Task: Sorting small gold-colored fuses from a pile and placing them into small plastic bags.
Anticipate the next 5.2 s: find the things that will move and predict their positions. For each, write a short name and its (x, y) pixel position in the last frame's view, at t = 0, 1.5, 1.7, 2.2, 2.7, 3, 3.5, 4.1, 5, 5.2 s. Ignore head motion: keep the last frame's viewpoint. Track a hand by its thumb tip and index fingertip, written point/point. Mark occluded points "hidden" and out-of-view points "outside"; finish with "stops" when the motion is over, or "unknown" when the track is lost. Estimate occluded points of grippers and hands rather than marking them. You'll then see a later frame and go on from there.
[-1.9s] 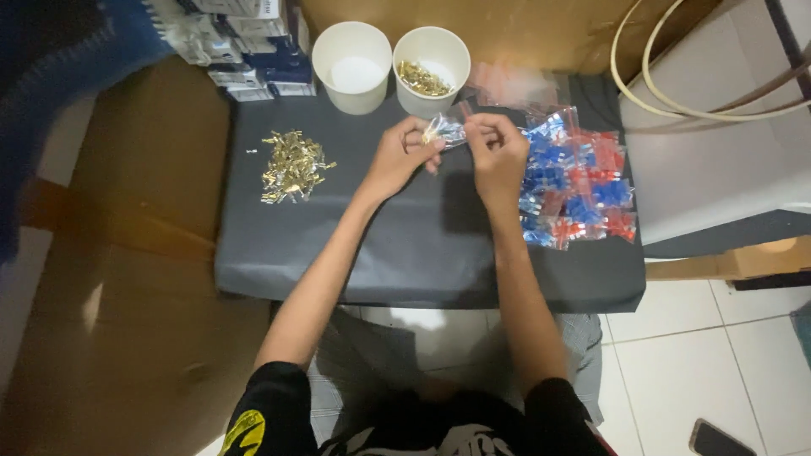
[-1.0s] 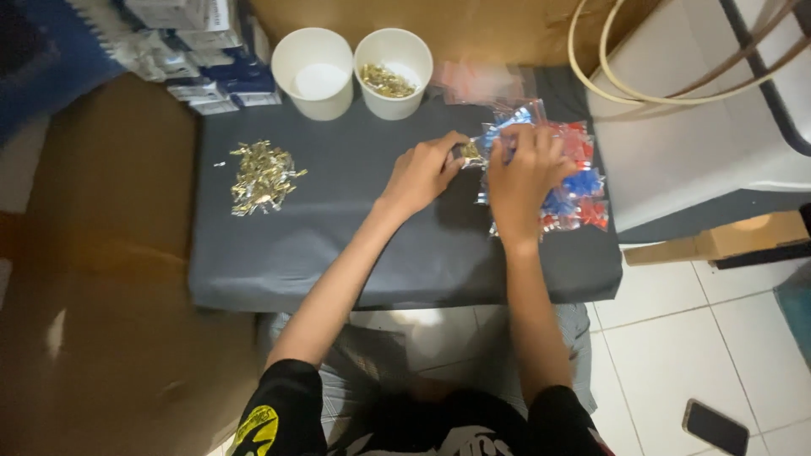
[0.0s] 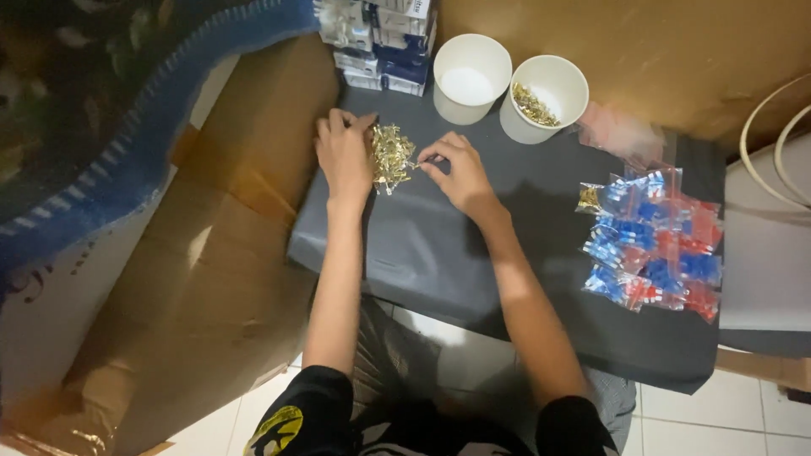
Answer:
small gold fuse: (413, 165) (424, 165) (467, 170) (506, 199) stops
small gold fuse: hidden hidden (451, 155) (495, 197) stops
left hand: (367, 134)/(373, 121) (408, 127)/(401, 130) (455, 154)/(452, 153) (497, 194)/(495, 196) (493, 192)/(489, 189) (440, 140)/(438, 143) (380, 136)/(385, 132) (377, 133)/(377, 136) (383, 139)/(390, 141) (393, 143)/(395, 143)
right hand: (424, 166)/(421, 159) (433, 164)/(432, 161) (473, 168)/(471, 164) (512, 193)/(507, 191) (502, 161)/(499, 165) (460, 148)/(456, 145) (416, 153)/(408, 137) (407, 150)/(407, 149) stops

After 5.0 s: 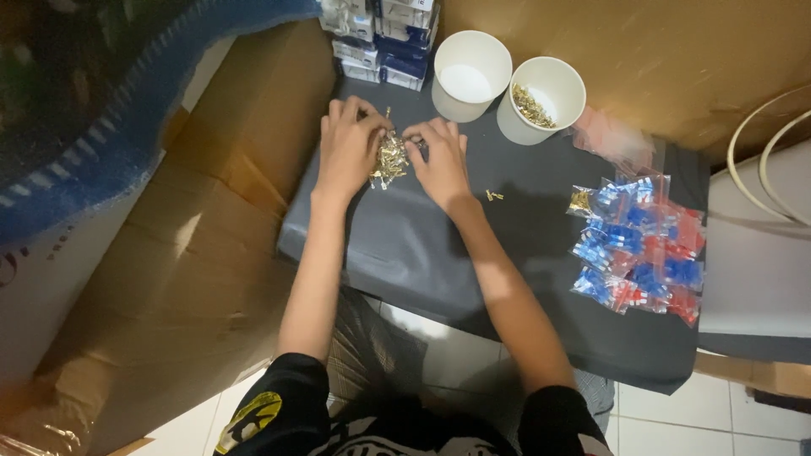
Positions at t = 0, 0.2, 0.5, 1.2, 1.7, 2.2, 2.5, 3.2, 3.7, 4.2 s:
small gold fuse: hidden hidden hidden (409, 139) (410, 136) (437, 146) (502, 177) (496, 192) hidden hidden
left hand: (381, 131)/(387, 133) (391, 136)/(392, 136) (388, 137)/(393, 137) (405, 139)/(399, 142) (397, 131)/(397, 136) (427, 137)/(428, 140) (493, 182)/(494, 180) (487, 192)/(486, 187) (477, 187)/(480, 187) (380, 133)/(379, 126)
right hand: (408, 144)/(404, 138) (407, 144)/(403, 138) (407, 149)/(405, 145) (406, 141)/(407, 134) (420, 130)/(410, 124) (441, 141)/(444, 137) (508, 176)/(512, 170) (501, 197)/(499, 186) (495, 187)/(500, 174) (429, 152)/(426, 138)

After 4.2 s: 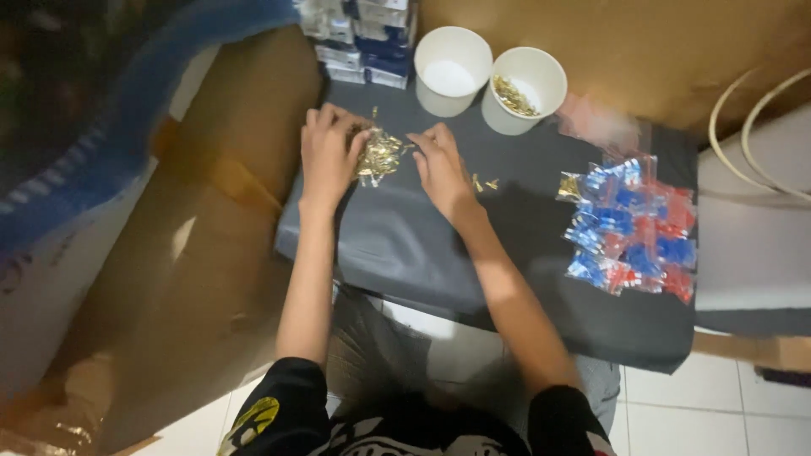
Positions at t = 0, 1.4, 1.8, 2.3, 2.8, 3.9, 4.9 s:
small gold fuse: hidden (483, 164) (504, 172) (498, 175) stops
left hand: (368, 135)/(366, 128) (473, 169)/(467, 170) (482, 177)/(472, 180) (484, 174)/(480, 176) (479, 173)/(481, 171) (363, 151)/(362, 140) (329, 141)/(340, 134)
right hand: (417, 150)/(413, 136) (490, 165)/(490, 155) (509, 172)/(507, 169) (506, 175)/(502, 172) (503, 155)/(499, 152) (386, 152)/(382, 142) (381, 138)/(381, 134)

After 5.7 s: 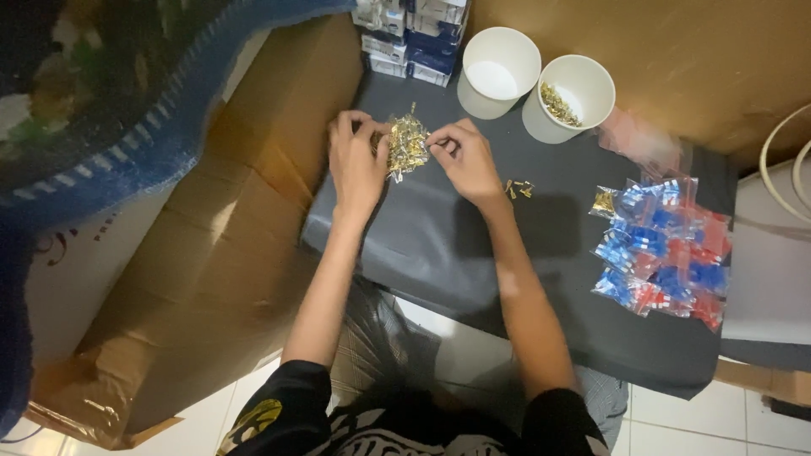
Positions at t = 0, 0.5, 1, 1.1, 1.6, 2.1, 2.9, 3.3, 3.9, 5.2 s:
small gold fuse: (426, 144) (424, 142) (422, 144) (422, 143) (424, 139) (521, 162) hidden hidden hidden hidden
small gold fuse: hidden hidden hidden hidden (377, 100) (514, 164) hidden hidden hidden hidden
left hand: (383, 139)/(386, 136) (390, 132)/(389, 130) (397, 133)/(395, 134) (398, 129)/(397, 131) (378, 106)/(384, 103) (517, 166)/(519, 166) (514, 177)/(524, 175) (397, 142)/(411, 135) (384, 132)/(382, 129) (383, 128)/(384, 125)
right hand: (436, 146)/(431, 143) (431, 145)/(425, 144) (428, 147)/(422, 144) (428, 146)/(422, 143) (434, 140)/(425, 137) (525, 160)/(525, 154) (548, 176)/(544, 176) (466, 167)/(461, 161) (435, 130)/(428, 126) (399, 132)/(396, 133)

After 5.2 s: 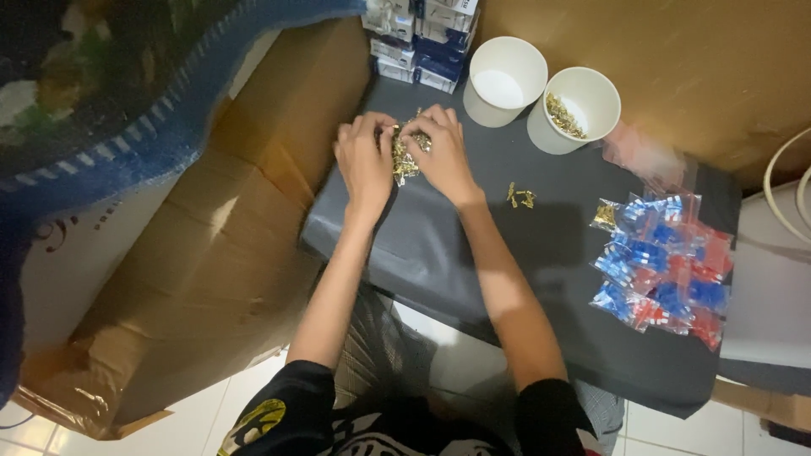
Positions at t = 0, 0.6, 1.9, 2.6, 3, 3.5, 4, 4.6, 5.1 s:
small empty clear zip bag: hidden hidden hidden hidden (677, 151) (542, 179) (547, 169) stops
small gold fuse: (402, 136) (516, 162) hidden hidden hidden hidden hidden hidden hidden
small gold fuse: (393, 129) (492, 170) hidden hidden hidden hidden hidden hidden hidden
left hand: (390, 132)/(391, 129) (490, 171)/(490, 168) (636, 151)/(639, 156) (652, 145)/(666, 144) (683, 147)/(674, 131) (555, 159)/(554, 142) (538, 158)/(542, 158) (535, 160)/(537, 162) (540, 161)/(538, 165)
right hand: (406, 137)/(403, 138) (517, 164)/(519, 160) (674, 178)/(654, 197) (666, 171)/(650, 192) (676, 165)/(670, 163) (558, 171)/(554, 168) (564, 165)/(561, 162) (555, 171)/(553, 171) (574, 167)/(588, 171)

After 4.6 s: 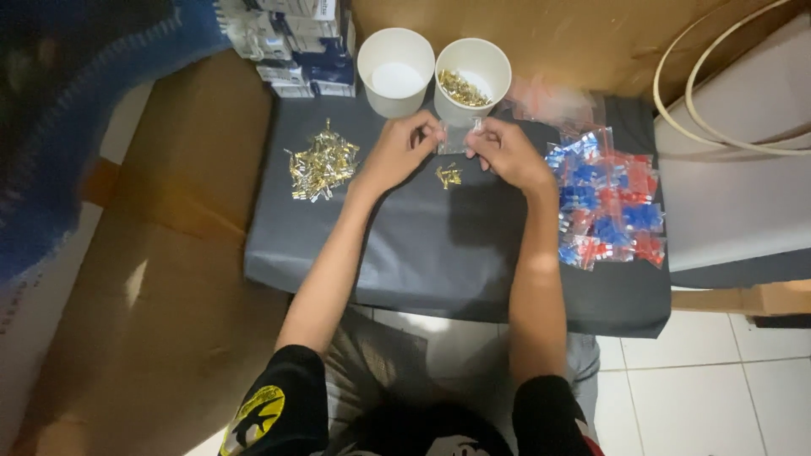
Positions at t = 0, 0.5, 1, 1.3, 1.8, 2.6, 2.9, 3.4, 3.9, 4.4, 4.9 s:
left hand: (441, 134)/(443, 135) (444, 134)/(443, 138) (450, 131)/(446, 137) (454, 133)/(447, 137) (455, 138)/(445, 147) (454, 132)/(441, 147) (468, 144)/(450, 131) (467, 153)/(460, 118) (470, 163)/(468, 123) (470, 166)/(470, 133) (467, 157)/(469, 123)
right hand: (468, 138)/(467, 139) (486, 130)/(502, 130) (446, 132)/(449, 141) (453, 129)/(453, 142) (460, 146)/(457, 149) (447, 148)/(442, 141) (455, 141)/(446, 147) (454, 129)/(463, 145) (455, 143)/(461, 143) (445, 138)/(459, 146) (461, 137)/(461, 147)

